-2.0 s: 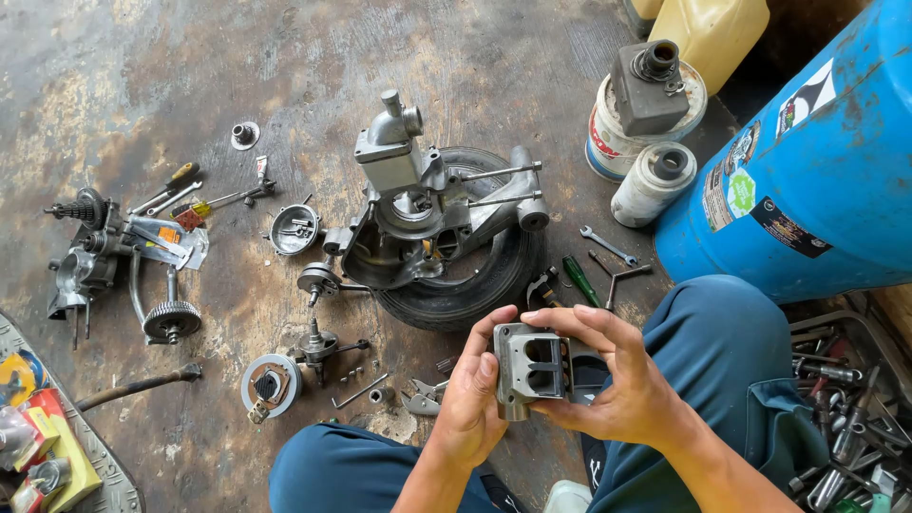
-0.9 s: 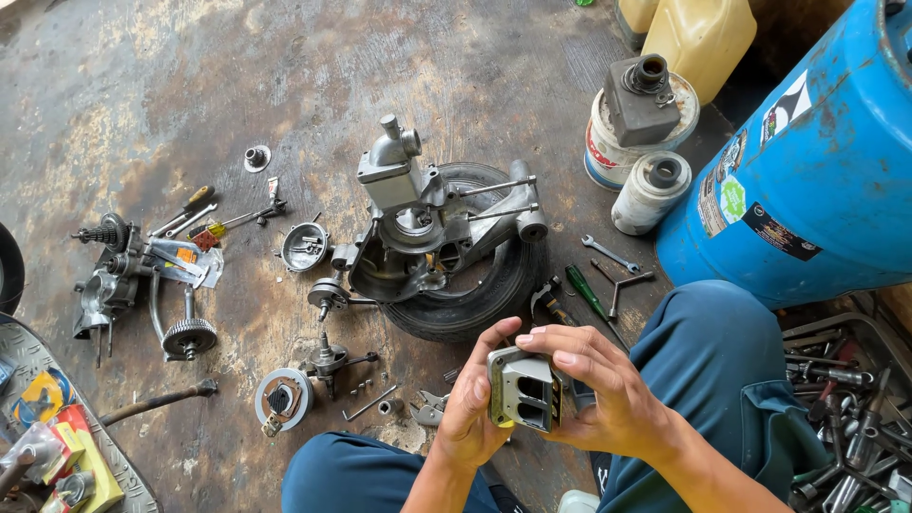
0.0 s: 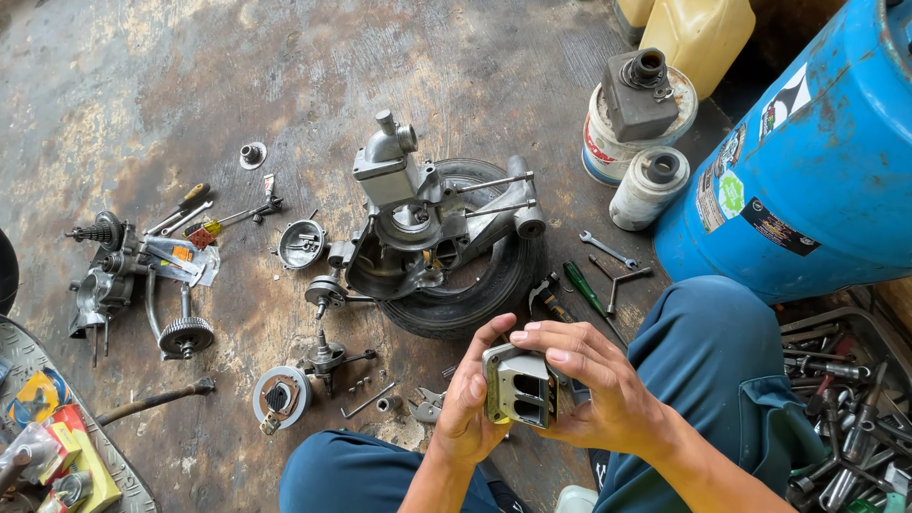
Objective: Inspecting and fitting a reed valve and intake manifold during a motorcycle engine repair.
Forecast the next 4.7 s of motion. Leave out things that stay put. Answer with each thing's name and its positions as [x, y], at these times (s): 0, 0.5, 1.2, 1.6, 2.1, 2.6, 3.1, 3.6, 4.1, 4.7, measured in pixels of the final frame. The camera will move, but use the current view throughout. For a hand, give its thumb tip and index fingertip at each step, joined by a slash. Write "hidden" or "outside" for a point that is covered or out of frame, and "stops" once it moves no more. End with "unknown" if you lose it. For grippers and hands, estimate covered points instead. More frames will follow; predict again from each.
reed valve block: [520, 386] [524, 386] [530, 384] [530, 383] [529, 388] [527, 388] [528, 389] [528, 389] [532, 386] [509, 362]
left hand: [483, 380]/[509, 316] [487, 378]/[509, 315] [493, 384]/[507, 315] [494, 383]/[505, 315] [490, 385]/[508, 317] [489, 386]/[510, 317] [490, 387]/[511, 317] [491, 387]/[512, 317] [496, 387]/[506, 317] [483, 379]/[479, 308]
right hand: [520, 410]/[549, 357] [522, 415]/[547, 343] [527, 416]/[551, 339] [525, 415]/[552, 339] [527, 416]/[553, 347] [528, 414]/[553, 352] [527, 417]/[551, 352] [526, 417]/[553, 352] [525, 414]/[546, 357] [514, 423]/[527, 361]

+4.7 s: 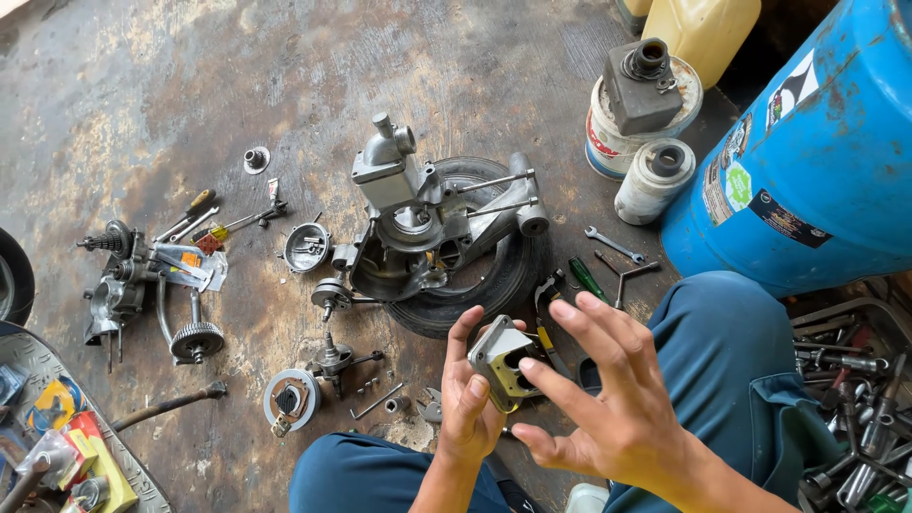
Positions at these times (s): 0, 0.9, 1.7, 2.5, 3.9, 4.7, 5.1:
reed valve block: [509, 362] [396, 359] [431, 360] [409, 352] [417, 345] [417, 341] [427, 343]
flat square intake manifold with short pipe: hidden [415, 398] [434, 401] [409, 395] hidden hidden hidden
left hand: [482, 380]/[478, 307] [362, 382]/[369, 316] [401, 373]/[411, 317] [372, 364]/[389, 307] [384, 355]/[401, 310] [391, 354]/[400, 310] [392, 354]/[410, 311]
right hand: [513, 425]/[526, 362] [630, 300]/[630, 269] [558, 281]/[552, 271] [486, 274]/[484, 248] [457, 230]/[450, 224] [446, 393]/[420, 342] [449, 363]/[408, 304]

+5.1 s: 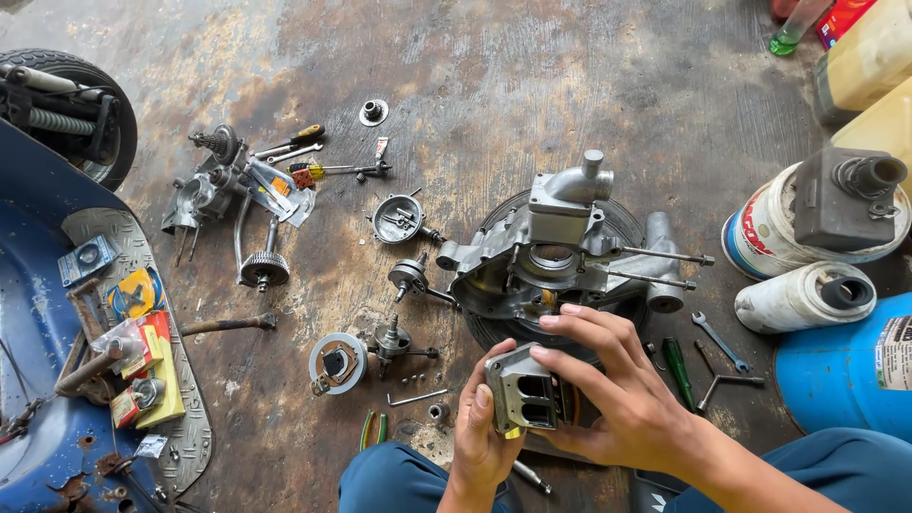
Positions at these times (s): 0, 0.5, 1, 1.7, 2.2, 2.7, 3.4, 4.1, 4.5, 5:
reed valve block: [524, 389] [529, 389] [539, 393] [552, 384] [546, 394] [572, 390] [629, 391] [715, 378] [694, 377] [683, 373]
flat square intake manifold with short pipe: hidden hidden hidden hidden hidden [570, 428] [382, 469] [577, 384] [584, 365] [583, 361]
left hand: [487, 389]/[511, 343] [489, 383]/[516, 341] [508, 403]/[496, 333] [530, 385]/[506, 330] [514, 389]/[520, 330] [518, 386]/[526, 337] [342, 411]/[370, 370] [571, 381]/[547, 347] [570, 372]/[559, 340] [572, 373]/[562, 334]
right hand: [545, 424]/[536, 353] [551, 424]/[534, 360] [554, 424]/[540, 367] [551, 410]/[535, 343] [552, 410]/[534, 350] [575, 422]/[565, 352] [613, 423]/[610, 343] [684, 411]/[708, 335] [676, 413]/[687, 338] [669, 410]/[676, 334]

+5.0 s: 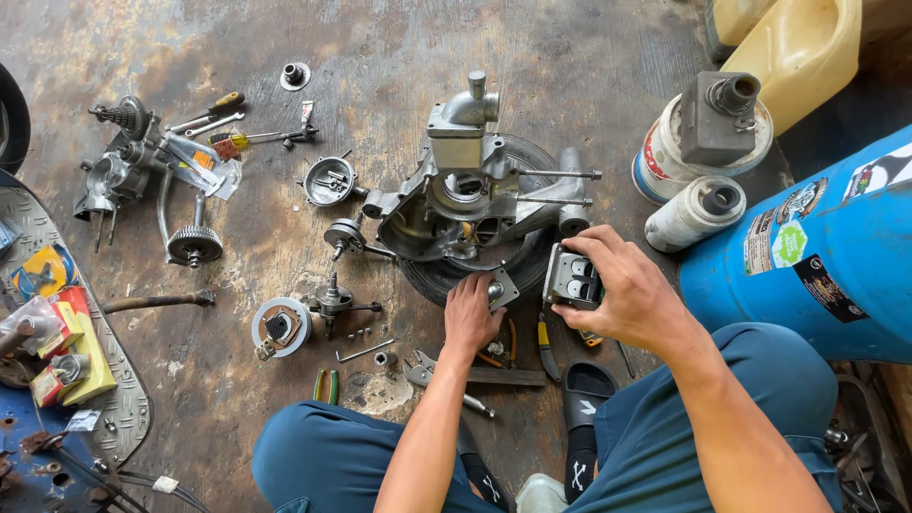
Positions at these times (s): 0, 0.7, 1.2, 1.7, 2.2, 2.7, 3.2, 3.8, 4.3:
reed valve block: [573, 278] [574, 277] [571, 172] [569, 166] [558, 218] [478, 289] [481, 294] [491, 292] [506, 288]
elbow-shaped aluminium intake manifold: [465, 107] [465, 107] [465, 107] [468, 96] [427, 173] [438, 272] [440, 267] [417, 266] [413, 264]
left hand: [503, 313]/[490, 278] [500, 279]/[468, 262] [482, 151]/[472, 125] [485, 125]/[486, 106] [406, 165]/[445, 158] [437, 247]/[467, 239] [438, 252]/[466, 243] [425, 255]/[457, 246] [460, 303]/[453, 238]
right hand: [565, 313]/[563, 243] [562, 312]/[565, 240] [545, 210]/[564, 135] [539, 198]/[570, 129] [529, 253]/[551, 163] [496, 333]/[481, 250] [497, 330]/[482, 255] [503, 331]/[499, 261] [510, 326]/[514, 252]

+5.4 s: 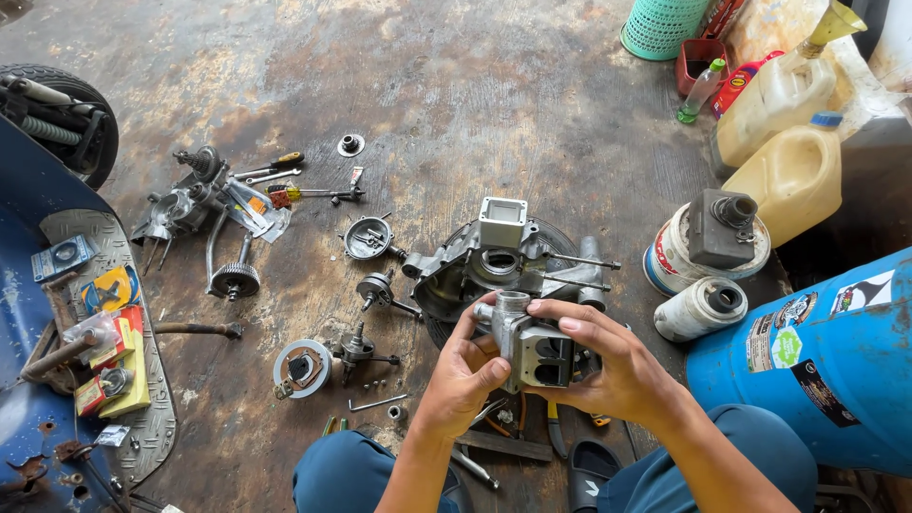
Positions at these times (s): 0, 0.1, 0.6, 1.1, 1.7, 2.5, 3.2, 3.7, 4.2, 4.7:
reed valve block: [543, 355] [545, 353] [545, 354] [543, 357] [536, 372] [532, 369] [556, 343] [552, 339] [531, 354] [528, 353]
elbow-shaped aluminium intake manifold: [504, 319] [505, 320] [506, 318] [505, 318] [504, 323] [504, 321] [508, 316] [507, 315] [507, 313] [528, 310]
left hand: [504, 367]/[498, 295] [511, 369]/[500, 295] [510, 367]/[497, 293] [506, 368]/[499, 289] [503, 381]/[499, 290] [501, 380]/[506, 287] [530, 366]/[487, 285] [526, 352]/[489, 286] [494, 343]/[499, 283] [496, 345]/[536, 319]
right hand: [538, 392]/[560, 327] [539, 391]/[572, 324] [538, 394]/[567, 325] [544, 392]/[570, 327] [548, 400]/[556, 348] [545, 399]/[557, 344] [541, 370]/[536, 309] [540, 369]/[533, 302] [524, 373]/[522, 314] [543, 391]/[528, 311]

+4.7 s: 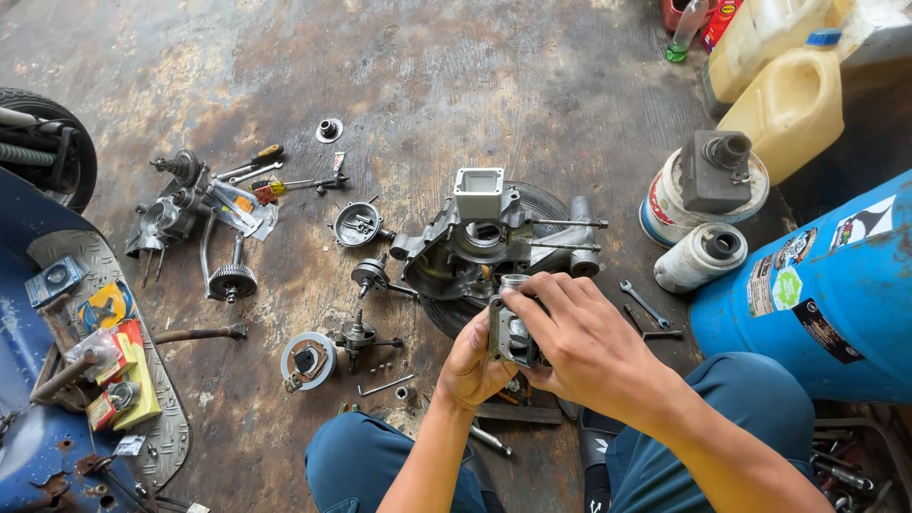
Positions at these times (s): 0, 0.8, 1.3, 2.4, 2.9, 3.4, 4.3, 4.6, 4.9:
reed valve block: [514, 333] [494, 334] [493, 338] [493, 340] [493, 334] [500, 331] [516, 330] stops
elbow-shaped aluminium intake manifold: [512, 289] [488, 289] stops
left hand: [481, 329]/[521, 297] [452, 324]/[504, 289] [449, 330]/[502, 272] [449, 337]/[497, 271] [453, 329]/[499, 271] [457, 327]/[491, 268] [470, 330]/[482, 263] stops
right hand: [535, 370]/[508, 291] [499, 358]/[522, 286] [509, 357]/[545, 284] [506, 359]/[534, 286] [506, 355]/[530, 282] [512, 355]/[532, 277] [515, 352]/[555, 276] stops

